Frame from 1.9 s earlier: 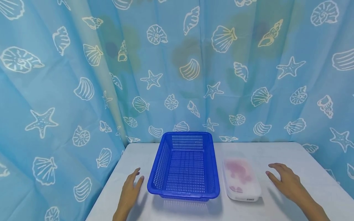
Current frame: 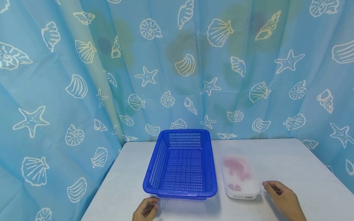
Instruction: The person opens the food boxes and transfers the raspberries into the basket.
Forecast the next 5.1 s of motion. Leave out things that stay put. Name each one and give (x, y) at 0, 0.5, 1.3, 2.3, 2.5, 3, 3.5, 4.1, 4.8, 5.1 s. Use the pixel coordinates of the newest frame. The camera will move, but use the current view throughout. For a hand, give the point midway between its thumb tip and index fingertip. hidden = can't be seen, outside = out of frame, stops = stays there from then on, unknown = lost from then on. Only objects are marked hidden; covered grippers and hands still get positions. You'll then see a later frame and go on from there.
left hand: (162, 198) (170, 201) (187, 207) (208, 209) (209, 208) (213, 206) (218, 203) (226, 200) (230, 194) (231, 191)
right hand: (264, 179) (262, 182) (260, 183) stops

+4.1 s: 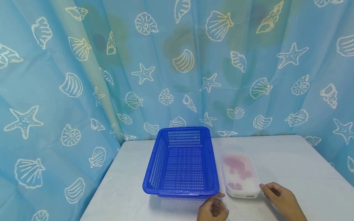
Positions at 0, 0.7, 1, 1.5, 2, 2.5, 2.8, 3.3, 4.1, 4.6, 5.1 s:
translucent plastic food box lid: (240, 173) (240, 173) (240, 173) (240, 173) (240, 173) (240, 173) (239, 172) (239, 171) (240, 170) (241, 169) (251, 168)
left hand: (227, 199) (230, 193) (231, 190) (230, 186) (230, 183) stops

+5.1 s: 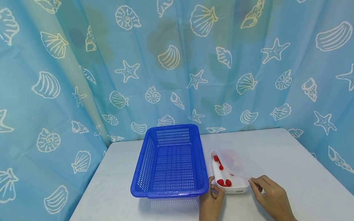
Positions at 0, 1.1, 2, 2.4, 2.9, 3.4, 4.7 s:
translucent plastic food box lid: (239, 163) (249, 162) (265, 163) (262, 164) (264, 167) stops
left hand: (220, 179) (220, 180) (220, 179) (220, 180) (219, 180) (219, 180) (222, 192)
right hand: (250, 180) (255, 176) (266, 172) (260, 172) (262, 175) (253, 175) (248, 175)

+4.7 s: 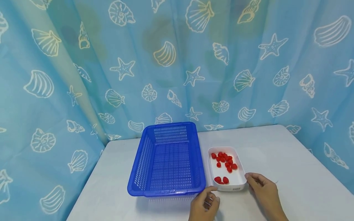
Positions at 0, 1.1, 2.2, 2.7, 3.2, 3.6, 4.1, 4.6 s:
left hand: (219, 190) (189, 197) (156, 192) (145, 189) (135, 183) (131, 178) (136, 174) (137, 174)

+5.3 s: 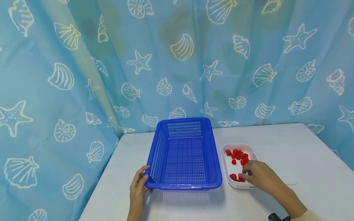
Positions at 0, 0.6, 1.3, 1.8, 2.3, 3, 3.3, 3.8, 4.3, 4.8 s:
red raspberry: (241, 179) (241, 176) (234, 162) (222, 162) (197, 170) (162, 181) stops
red raspberry: (233, 177) (233, 177) (233, 177) (233, 177) (233, 177) (233, 177) (233, 177) (233, 177) (233, 177) (234, 170)
right hand: (241, 175) (241, 176) (236, 162) (224, 162) (217, 163) (234, 167) (235, 170) (234, 172) (234, 175) (236, 170)

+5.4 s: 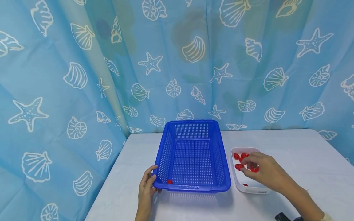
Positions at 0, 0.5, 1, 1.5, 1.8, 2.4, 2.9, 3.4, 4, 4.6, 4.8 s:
red raspberry: (239, 167) (228, 166) (221, 168) (182, 163) stops
red raspberry: (246, 185) (246, 185) (246, 185) (246, 185) (246, 185) (246, 185) (246, 185) (246, 185) (245, 184) (244, 184) (242, 178)
right hand: (241, 167) (232, 165) (225, 168) (225, 168) (232, 169) (243, 174) (244, 178) (245, 182) (245, 184) (244, 182) (244, 177)

